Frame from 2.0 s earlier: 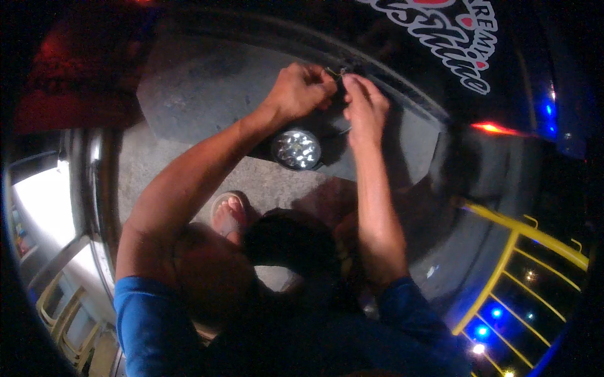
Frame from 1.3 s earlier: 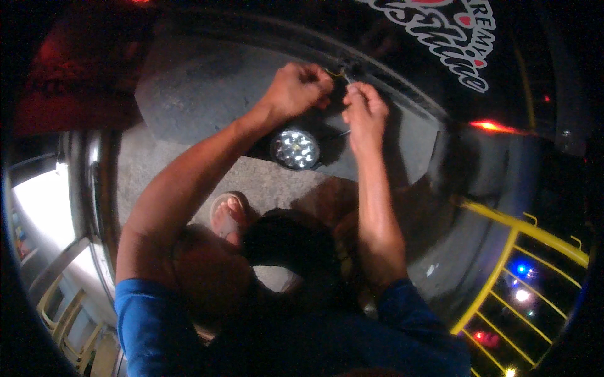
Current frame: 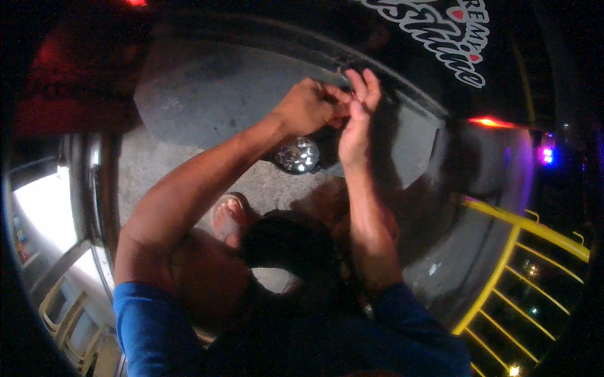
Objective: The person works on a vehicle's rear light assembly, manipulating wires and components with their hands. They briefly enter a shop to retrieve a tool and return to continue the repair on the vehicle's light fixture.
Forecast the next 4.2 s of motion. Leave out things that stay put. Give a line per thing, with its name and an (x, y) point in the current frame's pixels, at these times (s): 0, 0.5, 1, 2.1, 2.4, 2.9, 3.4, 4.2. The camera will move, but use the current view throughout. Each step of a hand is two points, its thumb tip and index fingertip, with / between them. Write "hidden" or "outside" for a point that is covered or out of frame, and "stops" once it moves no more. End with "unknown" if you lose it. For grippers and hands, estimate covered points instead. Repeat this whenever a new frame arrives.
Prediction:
round LED lamp with black cable: (298, 155) (293, 150) (295, 151) (311, 139) stops
left hand: (347, 110)/(348, 110) (336, 104)/(330, 101) (332, 89)/(333, 90) (328, 76)/(329, 75) (335, 75)/(335, 73) (342, 80)/(341, 71) (345, 78)/(344, 58) (346, 77)/(348, 60)
right hand: (359, 98)/(365, 72) (339, 96)/(340, 93) (337, 93)/(337, 91) (388, 102)/(387, 100) (387, 107)/(383, 107) (375, 94)/(378, 83) (359, 80)/(359, 73) (358, 75)/(361, 72)

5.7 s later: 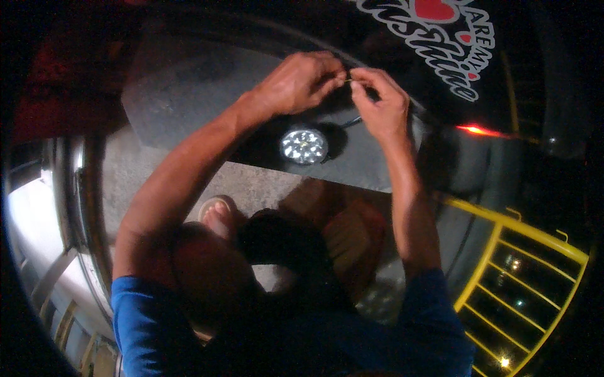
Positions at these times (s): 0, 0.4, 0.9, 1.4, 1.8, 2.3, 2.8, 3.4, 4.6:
right hand: (357, 83)/(358, 73) (354, 83)/(355, 74) (351, 80)/(353, 76) (350, 78)/(353, 74) (353, 84)/(355, 74) (350, 82)/(352, 76) (350, 81)/(352, 76) (363, 88)/(366, 84) (350, 80)/(350, 75)

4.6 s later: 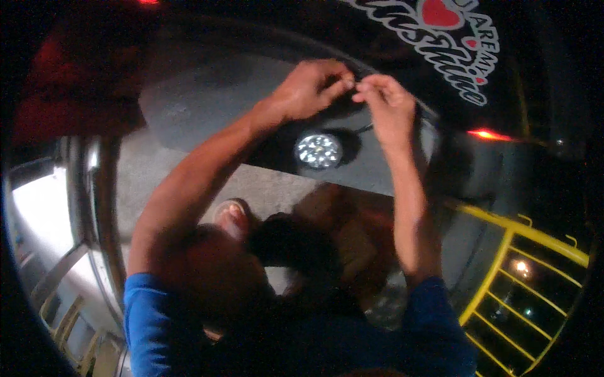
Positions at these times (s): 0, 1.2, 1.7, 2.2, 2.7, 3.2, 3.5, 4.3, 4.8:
left hand: (349, 86)/(348, 79) outside outside unknown
right hand: (362, 86)/(362, 82) (386, 275)/(386, 273) unknown

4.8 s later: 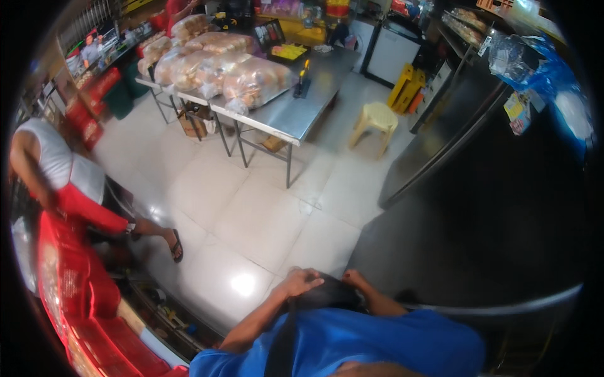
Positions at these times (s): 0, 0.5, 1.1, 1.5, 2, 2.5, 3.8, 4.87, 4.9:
black and yellow pliers: hidden hidden hidden hidden hidden (305, 16) (406, 75) (391, 139) (390, 145)
left hand: (322, 279)/(318, 276) (340, 191)/(334, 197) (355, 135)/(353, 136) (371, 97)/(369, 98) (330, 19)/(331, 22) (304, 11)/(300, 15) (401, 75)/(403, 75) (408, 148)/(402, 150) (407, 154)/(401, 156)
right hand: (340, 275)/(343, 275) (348, 200)/(351, 199) (381, 197)/(382, 200) (393, 130)/(393, 131) (398, 138)/(398, 140) (395, 114)/(394, 113) (410, 83)/(402, 78) (391, 131)/(386, 138) (390, 137)/(384, 142)

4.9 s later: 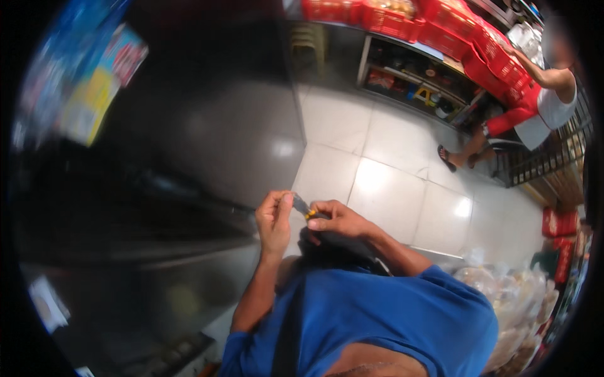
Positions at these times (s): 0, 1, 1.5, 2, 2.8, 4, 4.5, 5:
black and yellow pliers: (310, 213) (338, 38) (286, 28) (247, 26) (225, 42) (186, 58) (162, 91) (155, 123)
left hand: (288, 195)/(293, 197) (327, 43)/(328, 44) (295, 42)/(294, 44) (263, 52)/(261, 56) (227, 17)/(226, 19) (171, 67)/(173, 69) (163, 102)/(164, 102) (163, 136)/(163, 138)
right hand: (309, 224)/(313, 225) (336, 42)/(336, 47) (288, 30)/(292, 32) (248, 28)/(251, 30) (227, 40)/(227, 43) (186, 58)/(186, 60) (164, 89)/(164, 89) (157, 121)/(156, 121)

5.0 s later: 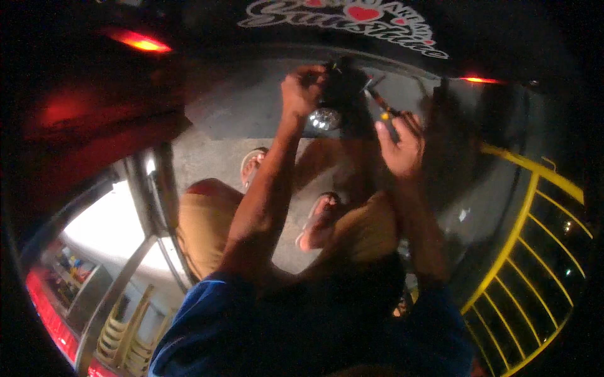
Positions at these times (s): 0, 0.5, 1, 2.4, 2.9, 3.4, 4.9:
black and yellow pliers: (385, 112) (365, 79) (362, 76) (365, 74) (368, 73) (364, 74) (360, 75)
left hand: (323, 76)/(322, 72) (337, 65)/(336, 63) (337, 67)/(336, 65) (338, 67)/(340, 71) (336, 62)/(340, 66) (336, 65)/(339, 68) (334, 63)/(335, 68)
right hand: (380, 123)/(389, 124) (366, 91)/(374, 89) (362, 87)/(370, 84) (364, 85)/(372, 80) (369, 86)/(377, 80) (365, 89)/(373, 83) (361, 86)/(369, 85)

